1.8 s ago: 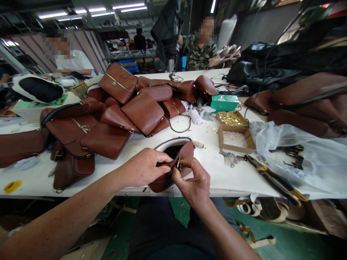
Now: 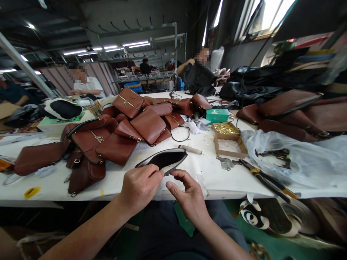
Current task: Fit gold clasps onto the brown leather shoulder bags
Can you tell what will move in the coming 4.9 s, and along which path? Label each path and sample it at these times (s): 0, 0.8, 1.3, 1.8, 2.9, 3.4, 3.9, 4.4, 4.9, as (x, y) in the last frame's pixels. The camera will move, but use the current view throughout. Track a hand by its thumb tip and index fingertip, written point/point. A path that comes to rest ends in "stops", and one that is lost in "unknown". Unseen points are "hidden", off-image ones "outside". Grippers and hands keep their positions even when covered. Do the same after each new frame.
brown leather shoulder bag: (162, 165) (156, 198) (158, 184) (163, 175) (170, 187) stops
small metal backing plate: hidden hidden hidden hidden hidden hidden (220, 158) (185, 191) (183, 191)
left hand: (160, 175)/(162, 175) (157, 177)/(160, 171) (156, 176)/(160, 172) (170, 202)/(169, 194) (178, 202)/(184, 196) (177, 210)/(186, 199) (176, 207)/(185, 196) stops
right hand: (170, 183)/(172, 176) (161, 174)/(161, 180) (161, 175)/(162, 176) (172, 184)/(171, 185) (191, 195)/(195, 198) (217, 179)/(218, 181) (219, 158)/(220, 158) (185, 191)/(186, 187) (185, 192)/(185, 191)

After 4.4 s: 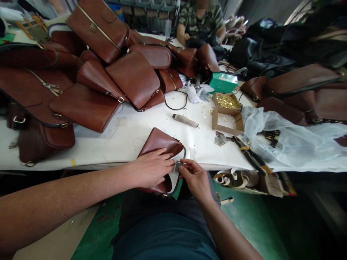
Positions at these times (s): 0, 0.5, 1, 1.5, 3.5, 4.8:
brown leather shoulder bag: (161, 159) (160, 160) (161, 159) (162, 160) hidden (196, 195)
hand tool with beige wrapped handle: (185, 121) (185, 121) (185, 121) (183, 120) (187, 167) (174, 171)
right hand: (179, 167)/(180, 161) (177, 166)/(177, 165) (178, 167)/(177, 167) (182, 122)/(184, 113) (187, 157)/(190, 170) (169, 153)/(166, 154)

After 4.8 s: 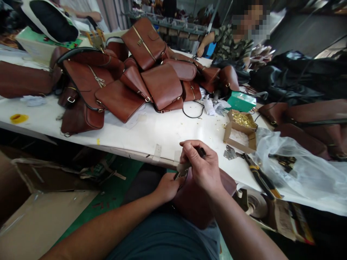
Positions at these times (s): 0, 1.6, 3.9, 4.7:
brown leather shoulder bag: (200, 196) (198, 184) hidden hidden
hand tool with beige wrapped handle: (185, 164) (185, 160) (206, 133) (206, 133)
left hand: (186, 177)/(180, 185) (188, 174)/(183, 175) (196, 148)/(189, 155) unknown
right hand: (187, 145)/(183, 146) (193, 154)/(187, 153) (236, 128)/(230, 134) (176, 80)/(179, 81)

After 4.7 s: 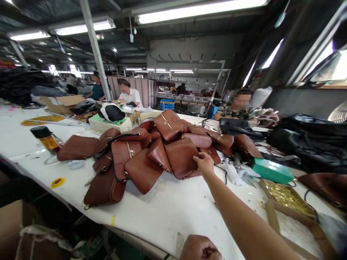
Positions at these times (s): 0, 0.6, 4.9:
brown leather shoulder bag: (182, 157) (206, 236) (210, 235)
right hand: (194, 155)/(196, 154) (230, 257)/(223, 253) unknown

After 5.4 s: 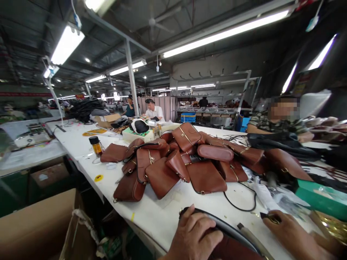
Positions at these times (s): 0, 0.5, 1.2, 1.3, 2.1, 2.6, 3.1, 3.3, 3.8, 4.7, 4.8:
brown leather shoulder bag: (225, 242) (226, 247) (210, 242) stops
left hand: (223, 259)/(221, 235) outside/(222, 237) outside outside outside outside outside outside outside outside outside

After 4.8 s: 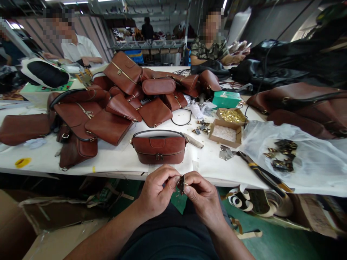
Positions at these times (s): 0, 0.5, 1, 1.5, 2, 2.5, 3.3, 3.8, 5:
gold clasp: (181, 183) (187, 178) (179, 177) (162, 154) (164, 148) (161, 148) (163, 148) (162, 147) (162, 158)
left hand: (178, 177)/(181, 181) (182, 187)/(186, 181) (176, 182)/(178, 185) (148, 146)/(152, 134) (153, 148)/(162, 146) (153, 149)/(163, 147) (153, 151)/(156, 152) (153, 151)/(155, 154) (155, 159)/(160, 158)
right hand: (183, 187)/(183, 189) (189, 180)/(190, 180) (180, 179)/(180, 181) (163, 156)/(162, 158) (164, 151)/(164, 150) (163, 151)/(161, 150) (164, 150)/(164, 151) (163, 148)/(163, 152) (163, 159)/(164, 152)

